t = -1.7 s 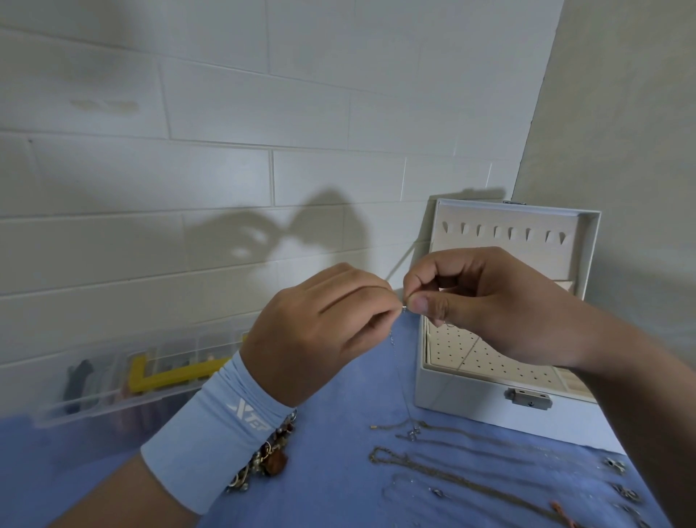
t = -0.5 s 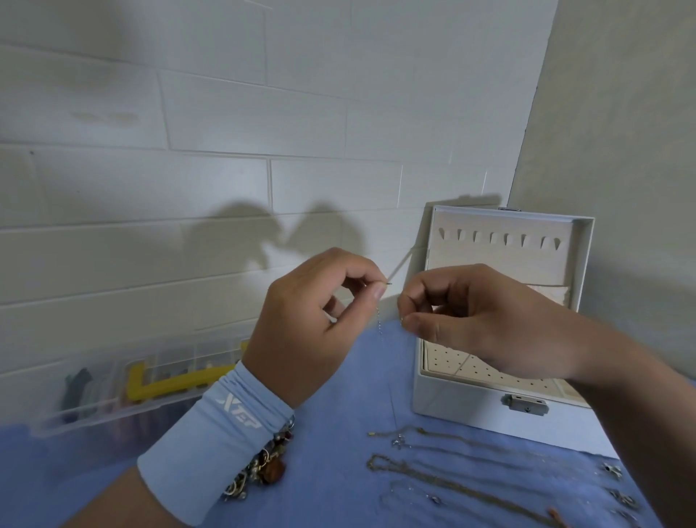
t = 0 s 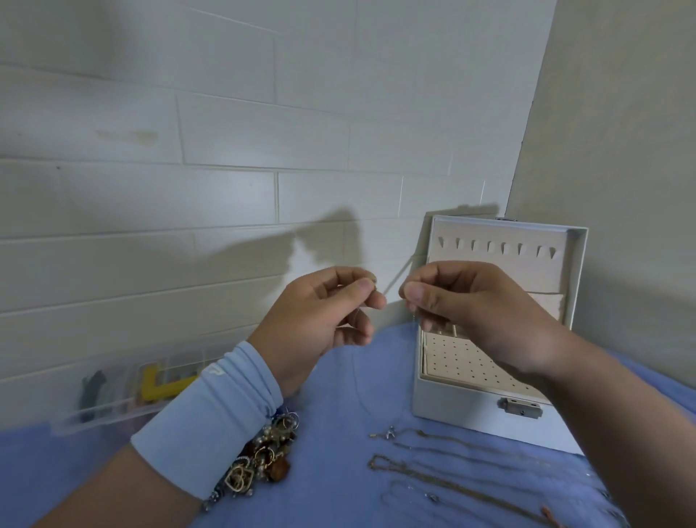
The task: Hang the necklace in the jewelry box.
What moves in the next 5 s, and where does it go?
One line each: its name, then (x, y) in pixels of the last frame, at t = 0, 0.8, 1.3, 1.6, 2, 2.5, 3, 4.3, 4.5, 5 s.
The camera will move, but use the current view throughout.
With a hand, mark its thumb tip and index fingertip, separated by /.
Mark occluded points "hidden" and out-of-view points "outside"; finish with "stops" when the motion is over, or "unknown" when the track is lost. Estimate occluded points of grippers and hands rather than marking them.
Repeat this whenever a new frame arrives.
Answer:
thin silver necklace with small pendant: (389, 433) (392, 435) (392, 435) (393, 436) (393, 436) (392, 434) (390, 435) (361, 435) (368, 413) (374, 401)
left hand: (365, 284)/(375, 288) (386, 335)/(392, 302) (375, 327)/(387, 332) (388, 338)/(403, 328) (392, 317)/(395, 322) (389, 315)/(391, 324) (379, 328)/(383, 336) (363, 310)/(373, 324) (364, 310)/(373, 323) (365, 307)/(379, 321)
right hand: (410, 294)/(406, 305) (388, 313)/(388, 315) (389, 341)/(392, 355) (398, 338)/(395, 354) (395, 323)/(400, 340) (392, 337)/(389, 338) (390, 317)/(387, 320) (380, 311)/(370, 321) stops

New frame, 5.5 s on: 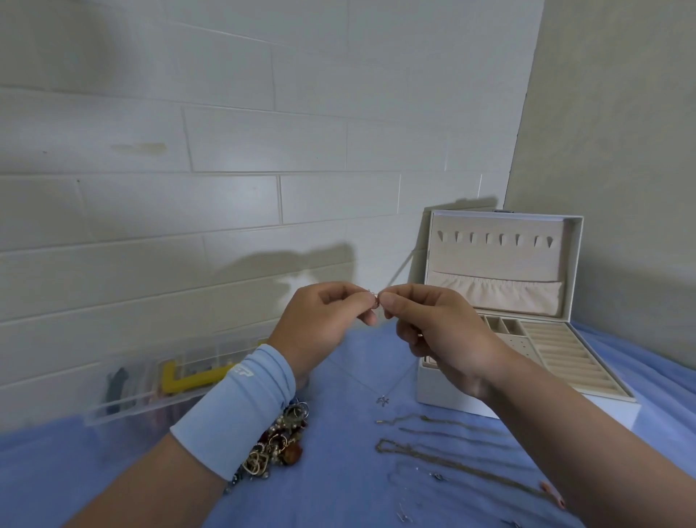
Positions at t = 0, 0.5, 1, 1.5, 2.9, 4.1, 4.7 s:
thin silver necklace with small pendant: (382, 401) (390, 391) (390, 388) (392, 381) (375, 390) (375, 395) (361, 396)
right hand: (381, 300)/(376, 310) (389, 291)/(390, 302) (403, 311)/(380, 313) (381, 310)/(390, 314) (384, 311)/(386, 314) (384, 299)/(377, 307) (385, 292)/(382, 294)

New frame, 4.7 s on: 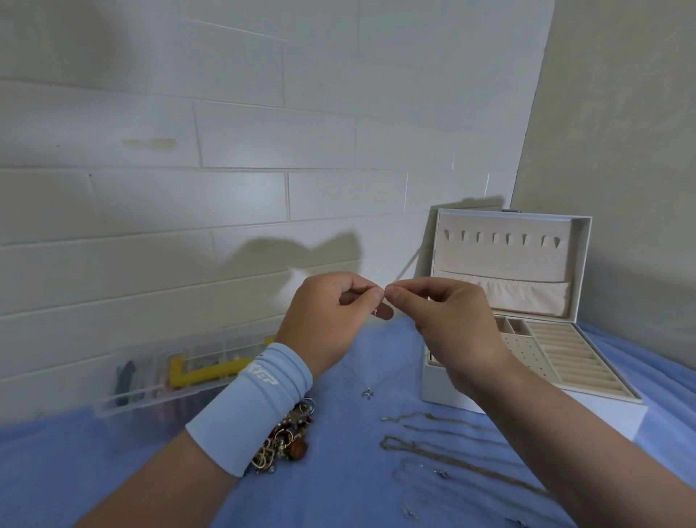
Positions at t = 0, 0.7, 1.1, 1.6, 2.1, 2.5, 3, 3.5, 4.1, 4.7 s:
thin silver necklace with small pendant: (368, 393) (360, 394) (352, 398) (388, 399) (395, 386) (394, 391) (395, 404) (390, 409) (375, 382) (394, 408)
left hand: (376, 291)/(386, 300) (378, 300)/(380, 298) (381, 298)/(383, 308) (380, 308)/(374, 310) (375, 323)/(382, 338) (371, 338)/(373, 354) (371, 313)/(379, 328) (364, 312)/(367, 322) (348, 309)/(364, 311) (369, 319)/(379, 313)
right hand: (392, 289)/(389, 292) (387, 300)/(392, 303) (383, 301)/(397, 309) (388, 304)/(384, 312) (388, 320)/(393, 333) (387, 330)/(395, 343) (389, 322)/(400, 336) (400, 310)/(405, 323) (422, 297)/(424, 305) (398, 301)/(402, 314)

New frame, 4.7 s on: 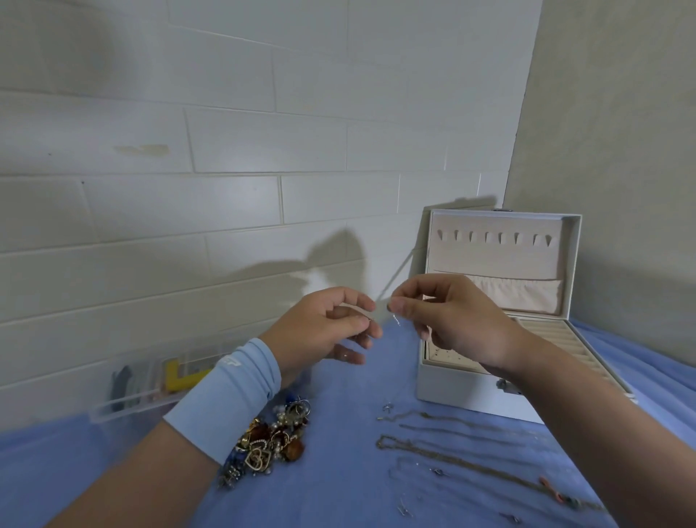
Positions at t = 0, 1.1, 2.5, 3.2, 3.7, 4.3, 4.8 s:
thin silver necklace with small pendant: (388, 407) (403, 404) (392, 413) (402, 412) (382, 388) (410, 392) (417, 381)
left hand: (363, 320)/(373, 314) (370, 313)/(377, 304) (371, 319)/(386, 318) (359, 298)/(370, 308) (360, 298)/(367, 300) stops
right hand: (391, 302)/(395, 315) (371, 328)/(377, 329) (382, 312)/(387, 335) (385, 302)/(385, 322) (376, 324)/(381, 331) (384, 313)/(388, 316) (380, 315)/(379, 320)

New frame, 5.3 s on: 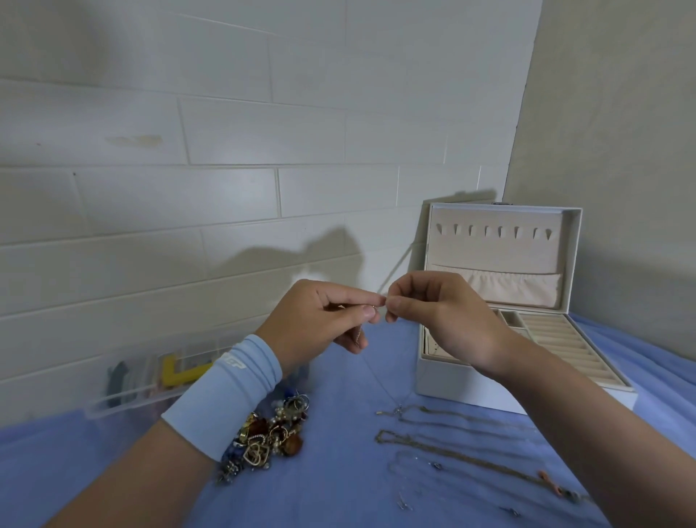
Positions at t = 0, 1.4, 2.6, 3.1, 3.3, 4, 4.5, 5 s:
thin silver necklace with small pendant: (399, 410) (397, 374) (380, 388) (395, 405) (400, 408) (401, 401) (400, 403) (385, 407)
left hand: (365, 311)/(381, 303) (381, 306)/(380, 316) (364, 304)/(369, 310) (371, 304)/(370, 324) (374, 305)/(371, 324) (372, 312)/(378, 326) (373, 307)/(377, 319) (360, 317)/(373, 323)
right hand: (388, 301)/(388, 311) (393, 285)/(392, 294) (380, 310)/(378, 304) (376, 316)/(376, 304) (376, 317)/(375, 308) (375, 315)/(377, 315) (391, 292)/(389, 308) (402, 285)/(393, 305)

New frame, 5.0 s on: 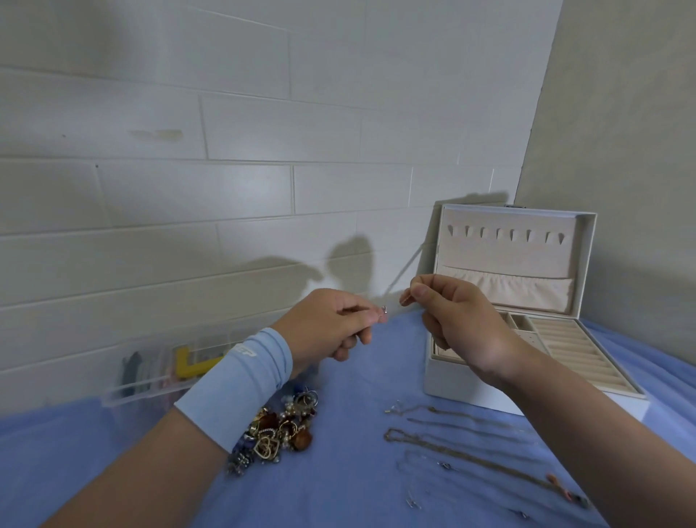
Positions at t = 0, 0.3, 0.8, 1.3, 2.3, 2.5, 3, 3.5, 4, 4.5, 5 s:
thin silver necklace with small pendant: (396, 406) (373, 381) (377, 399) (382, 375) (454, 340) (453, 339) (405, 366) (332, 389) stops
left hand: (372, 315)/(385, 322) (374, 305)/(383, 323) (366, 297)/(374, 314) (376, 278)/(381, 295) (427, 252)/(432, 264) (412, 264)/(410, 272) (373, 284)/(363, 293) (359, 290)/(363, 299) (367, 286)/(371, 296) (374, 299)/(382, 295) (368, 311)/(387, 304)
right hand: (414, 285)/(406, 305) (411, 294)/(405, 317) (407, 300)/(395, 315) (408, 296)/(405, 306) (449, 237)/(450, 220) (429, 252)/(422, 235) (387, 299)/(388, 274) (394, 313)/(393, 319) (404, 285)/(398, 297) (383, 315)/(377, 322) (401, 312)/(393, 320)

